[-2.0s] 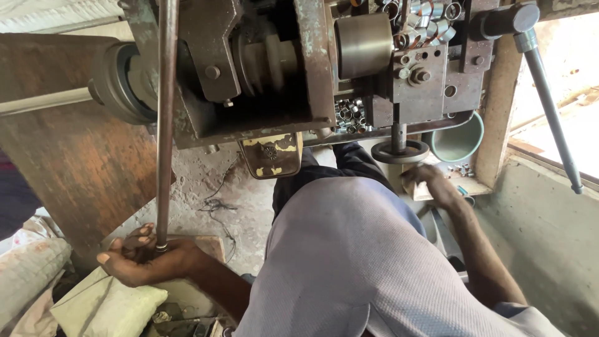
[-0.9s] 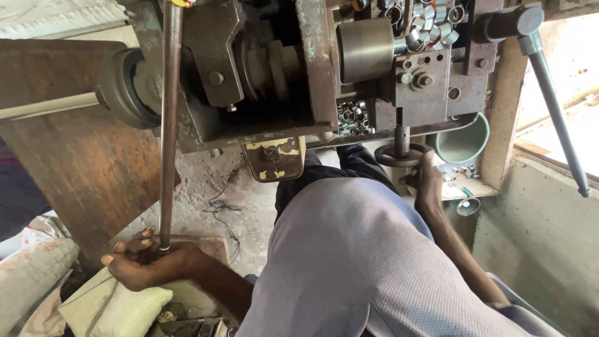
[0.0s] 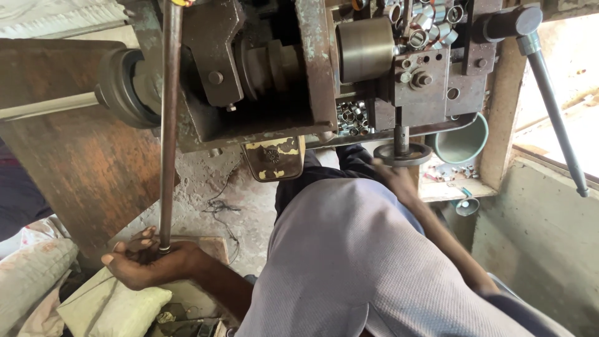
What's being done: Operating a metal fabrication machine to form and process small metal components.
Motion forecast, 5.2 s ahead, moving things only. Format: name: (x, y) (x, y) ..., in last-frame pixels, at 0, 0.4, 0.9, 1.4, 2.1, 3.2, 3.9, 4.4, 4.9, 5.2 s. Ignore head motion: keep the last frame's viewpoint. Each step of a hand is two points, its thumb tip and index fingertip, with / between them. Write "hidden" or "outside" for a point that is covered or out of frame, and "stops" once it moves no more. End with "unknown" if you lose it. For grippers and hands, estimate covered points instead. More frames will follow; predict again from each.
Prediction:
long steel lever: (169, 108) (165, 109) (168, 116) (183, 136) (189, 157) (194, 165) (196, 166) stops
black handwheel: (402, 154) (397, 154) (385, 151) (385, 173) stops
bunch of shiny metal rings: (431, 27) (431, 27) (431, 27) (431, 27) (410, 21) outside (414, 14) (409, 12) stops
left hand: (134, 243)/(110, 253) (136, 238)/(106, 256) (154, 245)/(135, 247) (203, 225)/(192, 210) (212, 225)/(203, 211) (218, 231)/(209, 216) stops
right hand: (380, 159)/(384, 159) (394, 177)/(385, 177) (367, 166)/(363, 166) (437, 142)/(444, 126) (401, 22)/(402, 10) (428, 31)/outside (417, 30)/outside (408, 35)/outside (399, 30)/outside (397, 30)/outside

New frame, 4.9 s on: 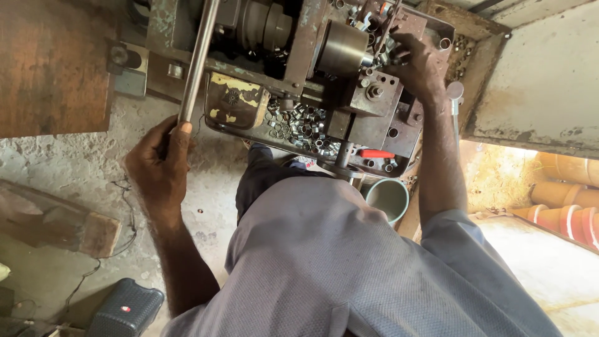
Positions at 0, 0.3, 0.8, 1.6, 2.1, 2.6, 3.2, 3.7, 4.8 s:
bunch of shiny metal rings: (395, 51) (394, 51) (392, 52) (396, 58) (400, 53) (414, 54) (394, 57) (426, 46) hidden
left hand: (187, 127)/(180, 116) (185, 128)/(179, 117) (185, 128)/(178, 118) (185, 130)/(180, 120) (186, 134)/(179, 124) (187, 134)/(178, 125) (185, 135)/(177, 126) (184, 139)/(175, 128) (176, 130)/(172, 121)
right hand: (382, 68)/(393, 36) (382, 66)/(386, 38) (381, 63)/(388, 34) (391, 62)/(394, 41) (389, 58)/(398, 41) (417, 51)/(413, 45) (391, 55)/(385, 48) (417, 35)/(409, 37) (472, 12)/(464, 15)

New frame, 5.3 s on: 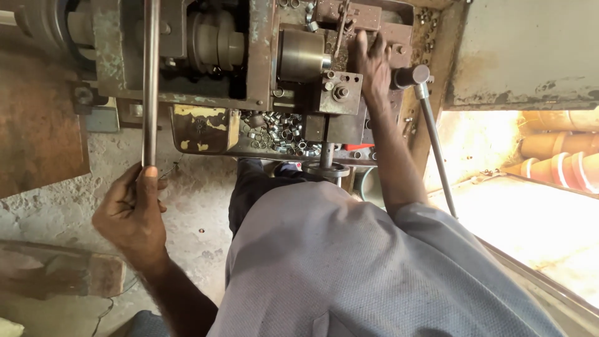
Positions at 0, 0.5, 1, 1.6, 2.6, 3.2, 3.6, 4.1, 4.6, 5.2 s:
long steel lever: (151, 84) (151, 83) (150, 85) (151, 87) (151, 88) (157, 94) (154, 98) (129, 87) (116, 81) (110, 71)
left hand: (149, 168)/(142, 162) (151, 166)/(145, 160) (150, 167)/(145, 161) (149, 168)/(144, 161) (151, 166)/(147, 165) (157, 166)/(150, 163) (155, 170)/(149, 164) (141, 175)/(138, 159) (134, 179)/(111, 140) (124, 181)/(104, 132)
right hand: (364, 39)/(383, 31) (367, 56)/(380, 48) (386, 91)/(383, 90) (375, 117)/(375, 107) (431, 69)/(431, 60) (421, 82)/(425, 75) (363, 138)/(373, 128) (273, 119)/(266, 97) (263, 94)/(266, 95) (268, 93)/(270, 91)

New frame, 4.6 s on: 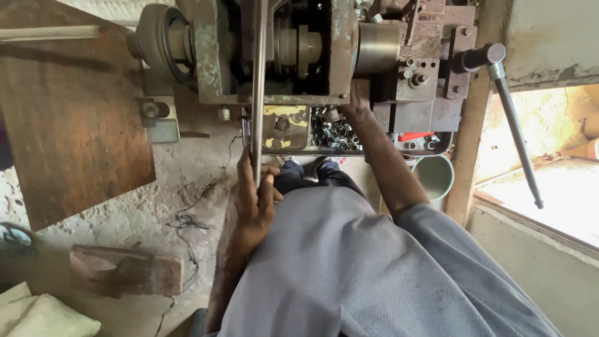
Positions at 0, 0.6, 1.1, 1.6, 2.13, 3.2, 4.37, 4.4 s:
long steel lever: (258, 89) (255, 80) (271, 74) (189, 111) hidden hidden (161, 170) (161, 172)
gray feed lever with round hub: (516, 129) (516, 129) (516, 129) (516, 129) (325, 113) (300, 191) (418, 54) (415, 52)
left hand: (271, 176)/(249, 142) (262, 178)/(247, 135) (282, 162)/(279, 122) (239, 193)/(202, 171) (261, 272)/(266, 213) (329, 297)/(329, 255) (170, 223)/(164, 215) (170, 224)/(165, 215)
right hand: (335, 91)/(337, 92) (339, 90)/(339, 88) (369, 198)/(376, 193) (458, 146)/(482, 131) (332, 126)/(348, 121) (315, 193)/(322, 181) (398, 63)/(413, 59) (397, 63)/(411, 57)

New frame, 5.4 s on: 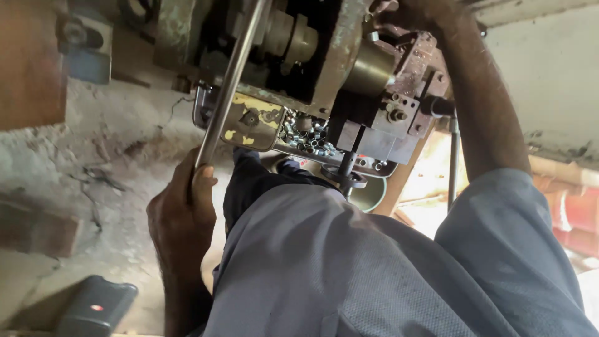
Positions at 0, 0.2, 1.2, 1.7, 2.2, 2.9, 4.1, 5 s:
long steel lever: (229, 84) (258, 87) (329, 64) (322, 29) (308, 10) (341, 65) outside (223, 0)
black handwheel: (343, 176) (343, 176) (343, 176) (343, 176) (343, 176) hidden (333, 194) (326, 203)
left hand: (206, 166)/(202, 147) (223, 161)/(220, 143) (274, 138)/(271, 125) (284, 150)/(265, 95) (255, 170)/(239, 93) (267, 104)/(272, 91) outside/(9, 5) (30, 28)/(33, 20)

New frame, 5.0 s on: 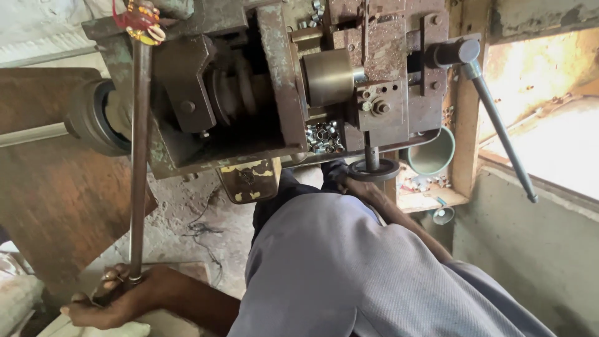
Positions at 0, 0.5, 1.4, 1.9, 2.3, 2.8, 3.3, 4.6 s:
black handwheel: (373, 169) (370, 170) (368, 173) (363, 175) (365, 175) (364, 173) stops
left hand: (81, 303)/(83, 287) (93, 277)/(72, 293) (75, 315)/(83, 285) (72, 318)/(85, 287) (66, 314)/(81, 285) (70, 317)/(85, 285) (66, 315)/(86, 283) (58, 313)/(76, 284)
right hand: (341, 179)/(342, 183) (361, 176)/(359, 173) (363, 185)/(360, 185) (410, 169)/(384, 173) (419, 164)/(389, 179) (417, 160)/(390, 177) (396, 166)/(374, 179) (378, 179)/(371, 176)

